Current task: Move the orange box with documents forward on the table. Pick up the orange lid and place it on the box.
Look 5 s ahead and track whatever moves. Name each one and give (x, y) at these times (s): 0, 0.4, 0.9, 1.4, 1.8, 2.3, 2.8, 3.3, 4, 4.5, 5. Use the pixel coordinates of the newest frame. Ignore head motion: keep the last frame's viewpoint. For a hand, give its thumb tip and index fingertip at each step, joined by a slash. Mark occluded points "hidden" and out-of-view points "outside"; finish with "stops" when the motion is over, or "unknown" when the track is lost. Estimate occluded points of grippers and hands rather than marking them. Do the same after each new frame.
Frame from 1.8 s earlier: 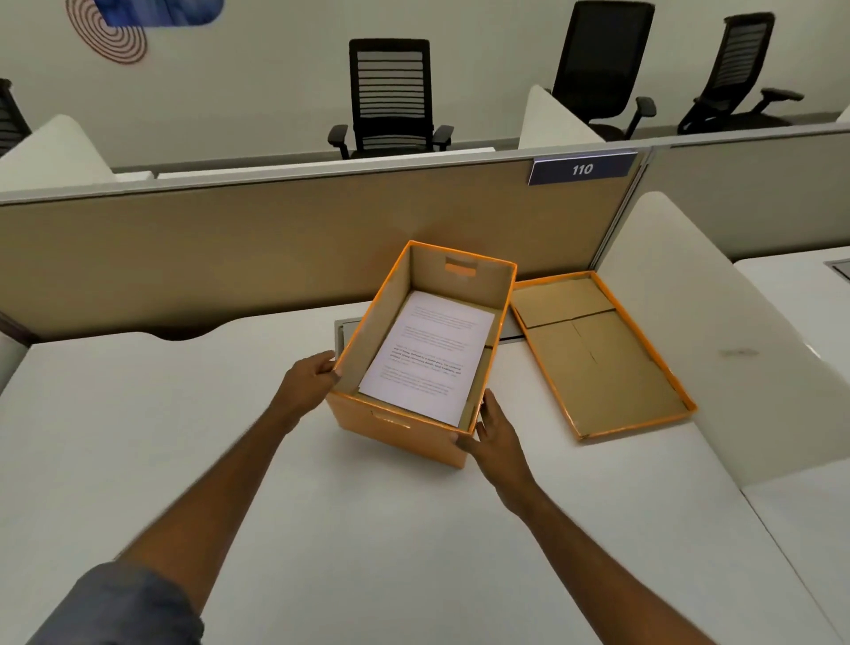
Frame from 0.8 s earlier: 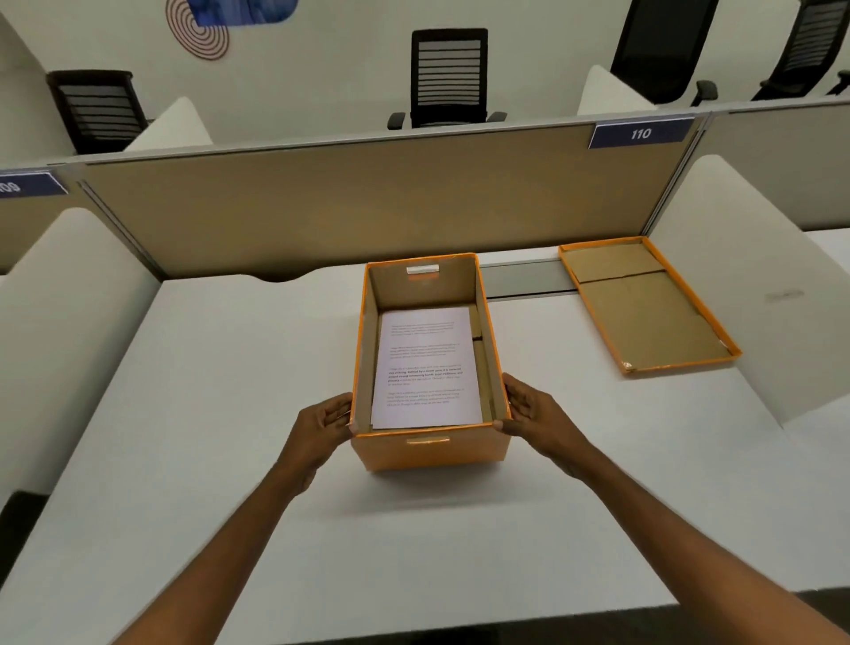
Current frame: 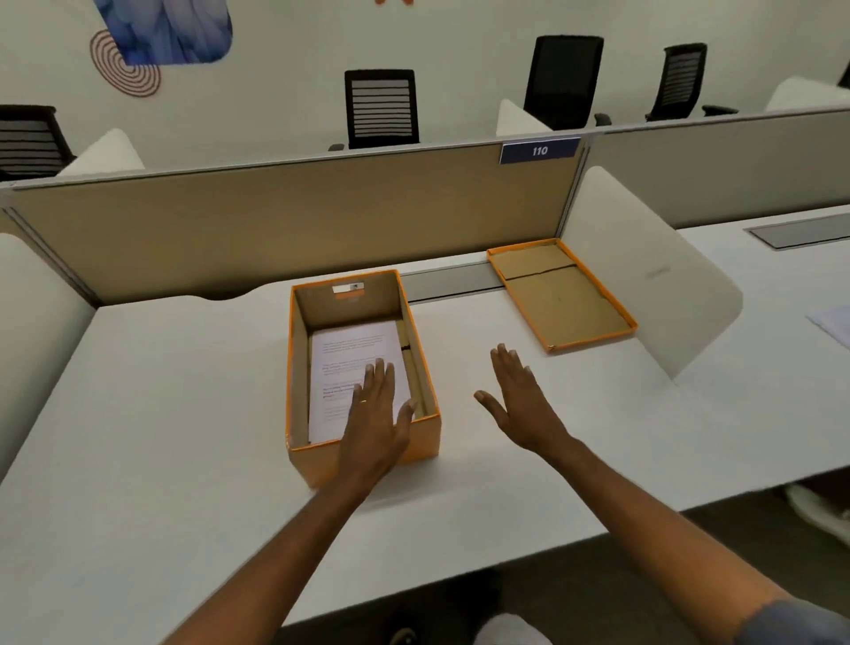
orange box lid: (560, 294) (560, 294) (560, 294) (560, 294) (557, 308) (552, 304) (535, 284) (496, 295) (398, 243) (367, 323) (361, 353)
left hand: (410, 397)/(385, 359) (547, 355)/(529, 320) (595, 344)/(581, 321) (579, 365)/(562, 344) (553, 350)/(522, 337) (559, 353)/(520, 331) (538, 339)/(498, 314) (498, 339)/(545, 307) (445, 283)/(381, 264) (349, 389)/(294, 406) (338, 424)/(293, 422)
right hand: (481, 392)/(498, 350) (581, 354)/(596, 324) (615, 339)/(621, 315) (617, 337)/(621, 316) (613, 335)/(624, 329) (613, 342)/(609, 324) (606, 324)/(603, 301) (579, 328)/(578, 306) (458, 317)/(440, 319) (436, 346)/(433, 330) (414, 368)/(420, 352)

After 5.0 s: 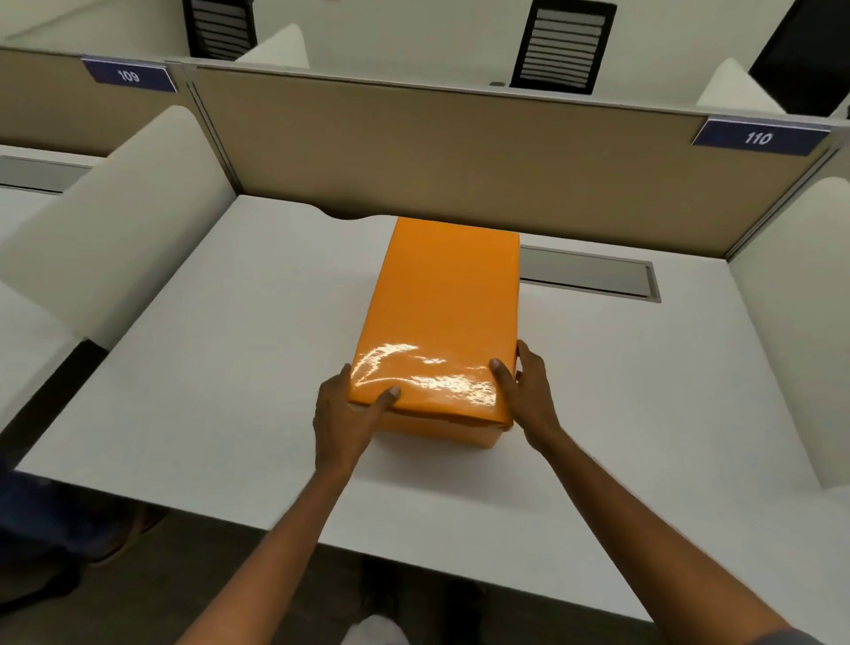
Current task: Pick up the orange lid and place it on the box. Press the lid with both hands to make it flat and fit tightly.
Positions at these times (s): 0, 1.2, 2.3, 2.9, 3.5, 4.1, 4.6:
orange box lid: (444, 319) (446, 339) (448, 349) (451, 350) (442, 334) (434, 324) (434, 317)
left hand: (396, 388)/(355, 365) (431, 244)/(418, 218) (415, 213)/(406, 220) (413, 219)/(407, 230) (436, 270)/(433, 252) (443, 317)/(436, 283) (411, 381)/(411, 342)
right hand: (493, 358)/(506, 342) (452, 261)/(487, 233) (509, 239)/(512, 241) (509, 236)/(512, 238) (495, 275)/(519, 267) (468, 333)/(499, 307) (454, 394)/(479, 362)

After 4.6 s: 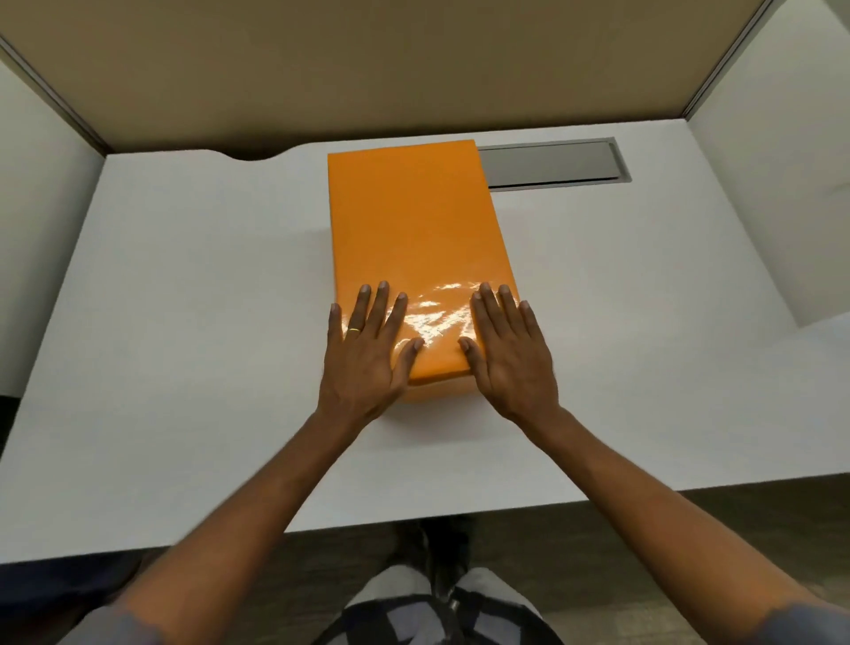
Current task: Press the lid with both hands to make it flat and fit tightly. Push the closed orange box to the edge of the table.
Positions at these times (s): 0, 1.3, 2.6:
orange box with documents: (440, 391) (363, 368) (55, 263)
orange box lid: (418, 259) (338, 232) (29, 146)
left hand: (414, 341)/(399, 296) (260, 318)/(257, 303) outside
right hand: (466, 342)/(480, 298) (427, 298)/(431, 281) (109, 212)/(133, 194)

